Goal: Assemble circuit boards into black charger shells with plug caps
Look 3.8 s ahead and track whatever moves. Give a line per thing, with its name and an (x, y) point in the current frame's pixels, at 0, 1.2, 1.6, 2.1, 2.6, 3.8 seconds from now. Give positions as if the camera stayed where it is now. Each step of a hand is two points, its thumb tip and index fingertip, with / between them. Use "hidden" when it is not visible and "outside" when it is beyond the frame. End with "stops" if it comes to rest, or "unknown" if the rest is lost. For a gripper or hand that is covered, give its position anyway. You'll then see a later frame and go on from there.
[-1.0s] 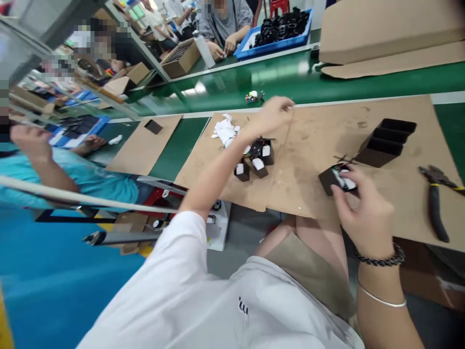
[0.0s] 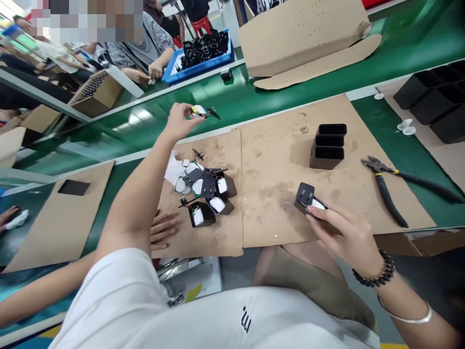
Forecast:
black charger shell: (310, 206) (314, 300) (300, 329) (306, 328) (306, 317) (323, 217)
circuit board with plug cap: (316, 205) (328, 299) (303, 327) (310, 328) (314, 323) hidden
circuit board with plug cap: (199, 111) (264, 159) stops
left hand: (211, 117)/(201, 109) (357, 347)/(303, 249) outside/(293, 270) outside/(292, 266) (328, 348)/(288, 261) (270, 231)/(268, 217)
right hand: (317, 218)/(312, 214) (307, 319)/(332, 315) (294, 342)/outside outside (298, 331)/outside (336, 223)/(329, 211)

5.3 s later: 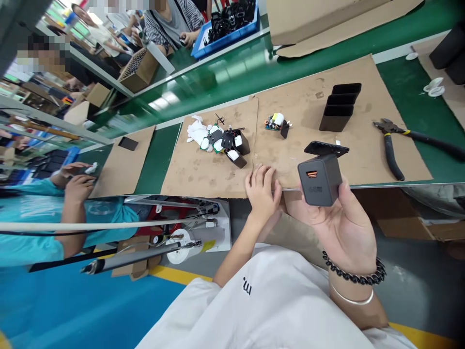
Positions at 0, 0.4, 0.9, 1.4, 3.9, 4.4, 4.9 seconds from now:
black charger shell: (320, 180) (324, 179) (313, 173) (302, 166) hidden outside outside
circuit board with plug cap: hidden hidden hidden hidden hidden (367, 127) (337, 162)
right hand: (339, 180)/(318, 178) (343, 183)/(330, 178) (330, 182)/(331, 179) (317, 178)/(328, 174) unknown

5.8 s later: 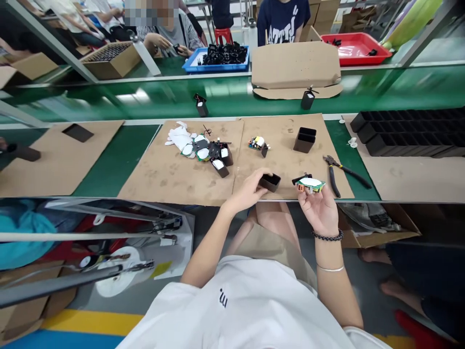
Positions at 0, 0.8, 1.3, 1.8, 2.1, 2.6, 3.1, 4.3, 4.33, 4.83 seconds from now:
circuit board with plug cap: (310, 184) (307, 196) (298, 204) (299, 205) (296, 205) (293, 203) (290, 201) (282, 174) (282, 173) (276, 166)
black charger shell: (270, 181) (273, 187) (281, 196) (282, 197) (282, 197) (281, 196) (279, 194) (278, 174) (278, 173) (270, 166)
left hand: (265, 191)/(271, 176) (275, 189)/(272, 181) (288, 197)/(283, 187) (287, 203)/(284, 188) (288, 206)/(284, 189) (286, 204)/(283, 189) (284, 205)/(282, 188) (268, 194)/(271, 183) (265, 193)/(268, 183) (246, 186)/(248, 180)
right hand: (325, 183)/(312, 180) (303, 203)/(322, 198) (286, 214)/(316, 210) (280, 222)/(307, 217) (277, 217)/(314, 213) (275, 219)/(304, 210) (273, 216)/(304, 209) (279, 181)/(276, 172) (280, 181)/(277, 173) (284, 181)/(281, 171)

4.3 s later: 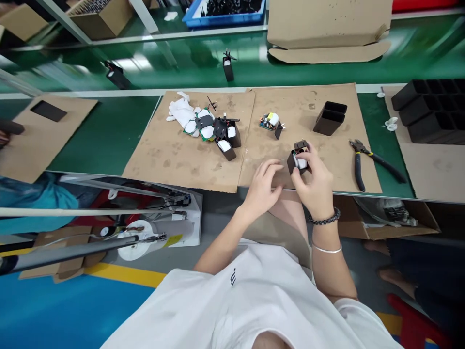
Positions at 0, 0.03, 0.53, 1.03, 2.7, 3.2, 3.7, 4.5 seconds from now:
circuit board with plug cap: (302, 162) (302, 161) (296, 152) (308, 150) hidden (273, 59) stops
black charger shell: (296, 162) (296, 161) (284, 150) (291, 148) hidden (264, 63) stops
black charger shell: (328, 122) (328, 122) (328, 122) (328, 122) (328, 122) (299, 141) (270, 160) (270, 160)
left hand: (280, 183)/(284, 171) (276, 182)/(280, 171) (255, 172)/(258, 166) (254, 173)/(256, 165) (258, 180)/(264, 170) (268, 171)/(260, 159) (274, 168)/(260, 151) (274, 168)/(260, 152)
right hand: (294, 170)/(292, 159) (296, 169)/(293, 159) (300, 169)/(299, 158) (302, 167)/(303, 159) unknown

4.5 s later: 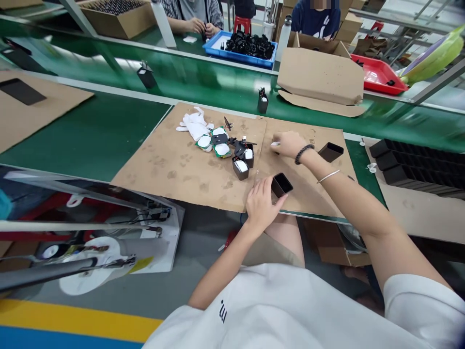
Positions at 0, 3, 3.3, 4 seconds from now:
circuit board with plug cap: (275, 145) hidden (367, 261) (304, 187)
black charger shell: (281, 185) (367, 260) (369, 261) (301, 193)
left hand: (285, 193)/(272, 177) (343, 261)/(339, 215) (343, 269)/(338, 216) (285, 206)/(285, 181)

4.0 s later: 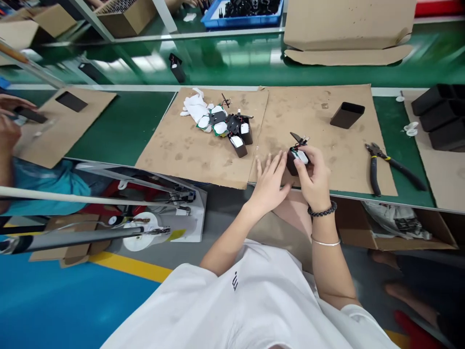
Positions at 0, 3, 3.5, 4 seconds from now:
circuit board with plug cap: (300, 156) (258, 3) stops
black charger shell: (295, 162) (258, 18) stops
black charger shell: (238, 146) (238, 146) (238, 146) (244, 157)
circuit board with plug cap: (236, 142) (236, 142) (236, 142) (244, 153)
black and yellow pliers: (382, 160) (382, 160) (382, 160) (397, 166)
left hand: (287, 181)/(287, 155) (297, 189)/(291, 168) (247, 154)/(223, 133) (261, 158)/(243, 145)
right hand: (296, 161)/(295, 150) (304, 92)/(309, 87) (368, 109)/(377, 99) (395, 172)/(394, 171)

